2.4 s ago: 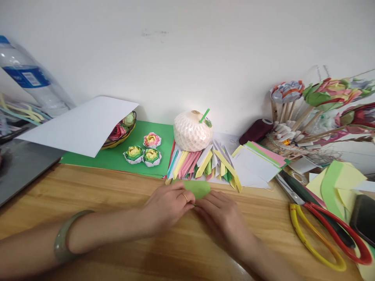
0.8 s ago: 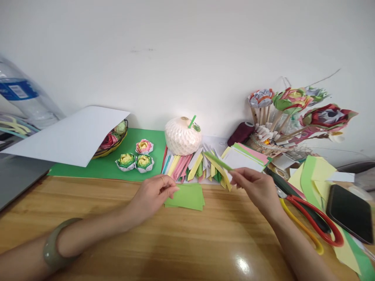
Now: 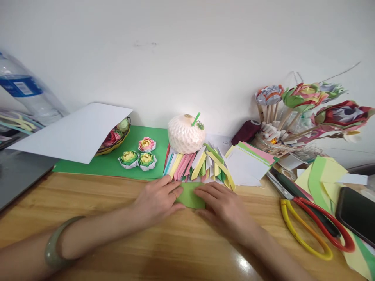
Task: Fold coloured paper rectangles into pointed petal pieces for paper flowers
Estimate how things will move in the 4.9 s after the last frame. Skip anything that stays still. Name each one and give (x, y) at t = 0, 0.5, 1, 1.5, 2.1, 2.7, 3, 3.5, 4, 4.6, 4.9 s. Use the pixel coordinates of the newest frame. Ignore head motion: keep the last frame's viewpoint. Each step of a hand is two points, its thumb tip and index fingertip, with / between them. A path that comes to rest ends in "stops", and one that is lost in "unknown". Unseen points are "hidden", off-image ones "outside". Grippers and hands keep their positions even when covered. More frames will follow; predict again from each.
left hand: (186, 204)/(182, 188) (184, 195)/(186, 192) (183, 194)/(186, 193) (183, 206)/(181, 211) (176, 197)/(177, 196) (175, 196)/(173, 200) (175, 194)/(173, 200) (175, 192)/(174, 200) (183, 199)/(192, 198) (186, 205)/(197, 199) (185, 206)/(196, 200)
right hand: (196, 208)/(192, 193) (206, 195)/(203, 200) (209, 192)/(209, 200) (211, 218)/(206, 212) (210, 198)/(215, 206) (209, 196)/(215, 206) (208, 196)/(214, 204) (208, 195)/(214, 204) (208, 195)/(215, 203) (211, 218)/(200, 201) (225, 215)/(213, 196)

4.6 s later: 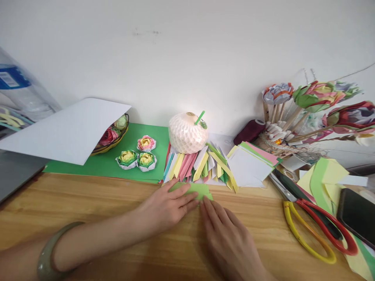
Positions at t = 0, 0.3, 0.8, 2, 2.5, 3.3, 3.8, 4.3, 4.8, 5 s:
light green paper rectangle: (196, 198) (198, 199) (195, 200) (191, 203) (199, 191) (190, 197) (194, 195) (201, 191) stops
left hand: (188, 208)/(199, 202) (187, 209)/(198, 202) (184, 217)/(195, 206) (160, 217)/(170, 212) unknown
right hand: (215, 222)/(203, 204) (229, 219)/(215, 199) (219, 226)/(204, 203) (208, 206)/(205, 198) (218, 202)/(221, 210) (203, 215)/(191, 207) (204, 206)/(193, 196) (212, 193)/(200, 188) (209, 203)/(198, 196) (206, 206)/(194, 196)

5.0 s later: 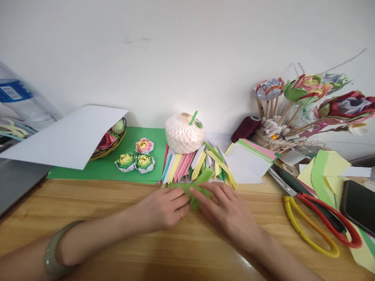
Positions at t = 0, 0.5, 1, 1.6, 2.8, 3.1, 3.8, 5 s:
light green paper rectangle: (198, 187) (200, 189) (199, 188) (200, 189) (198, 185) (195, 185) (197, 203) (200, 218)
left hand: (186, 207)/(191, 206) (188, 211)/(190, 207) (188, 217)/(191, 211) (189, 212)/(194, 204) (181, 197)/(184, 193) (180, 196)/(184, 194) (180, 200)/(186, 196) (188, 200)/(188, 192)
right hand: (204, 204)/(192, 194) (203, 205)/(201, 210) (201, 197)/(201, 204) (201, 196)/(201, 204) (205, 208)/(193, 203) (213, 194)/(201, 184) (201, 229)/(197, 237) (200, 204)/(196, 202)

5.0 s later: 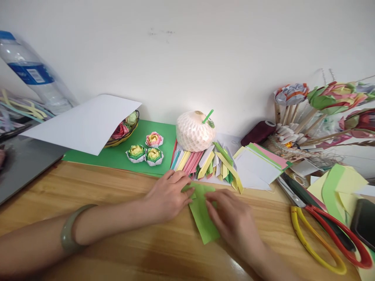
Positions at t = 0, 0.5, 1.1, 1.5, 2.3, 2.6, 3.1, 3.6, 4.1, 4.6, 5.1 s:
left hand: (193, 198)/(194, 190) (192, 197)/(190, 199) (193, 195)/(195, 198) stops
right hand: (207, 202)/(202, 201) (205, 195)/(207, 199) (205, 191)/(209, 198) (207, 195)/(203, 200) (206, 199)/(203, 205) (206, 194)/(201, 195) (208, 192)/(203, 195) (208, 199)/(201, 202) stops

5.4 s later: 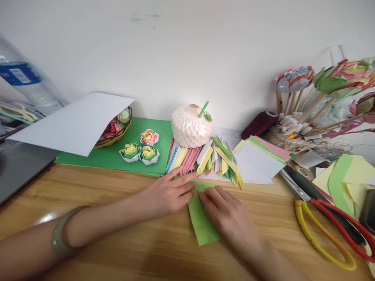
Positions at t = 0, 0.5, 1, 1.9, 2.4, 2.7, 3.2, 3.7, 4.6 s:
light green paper rectangle: (202, 217) (202, 216) (203, 216) (204, 190) (203, 189) (203, 188) (202, 188) (202, 187) (200, 194)
left hand: (190, 194)/(193, 193) (190, 195)/(194, 193) (189, 198)/(196, 194) (192, 204)/(193, 204) (194, 208)/(192, 207) (194, 210)/(189, 212) (194, 210)/(192, 209) (194, 210)/(189, 209) (189, 196)/(187, 195)
right hand: (208, 200)/(202, 203) (208, 199)/(202, 202) (216, 204)/(210, 206) (208, 206)/(203, 209) (208, 204)/(205, 207) (207, 201)/(207, 207) (208, 200)/(209, 207) (207, 200)/(209, 207) (212, 210)/(197, 205)

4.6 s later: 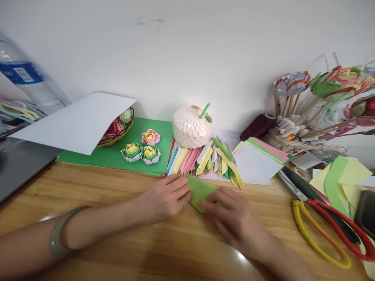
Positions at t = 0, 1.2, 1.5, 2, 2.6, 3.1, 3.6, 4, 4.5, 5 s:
light green paper rectangle: (200, 193) (205, 211) (204, 212) (203, 213) (204, 211) (205, 212) (205, 212) (206, 210) (206, 215) (200, 212)
left hand: (190, 195)/(188, 194) (191, 199)/(198, 197) (192, 197)/(200, 193) (193, 198)/(200, 194) (192, 198)/(199, 193) (190, 199)/(200, 194) (192, 199)/(200, 194) (190, 198)/(199, 195) (190, 198)/(201, 195) (193, 195)/(201, 192)
right hand: (212, 209)/(198, 204) (209, 190)/(207, 192) (209, 192)/(204, 196) (207, 196)/(203, 199) (206, 196)/(205, 204) (208, 199)/(204, 201) (210, 196)/(200, 190) (215, 202)/(203, 196) (227, 230)/(229, 219) (211, 233)/(211, 218)

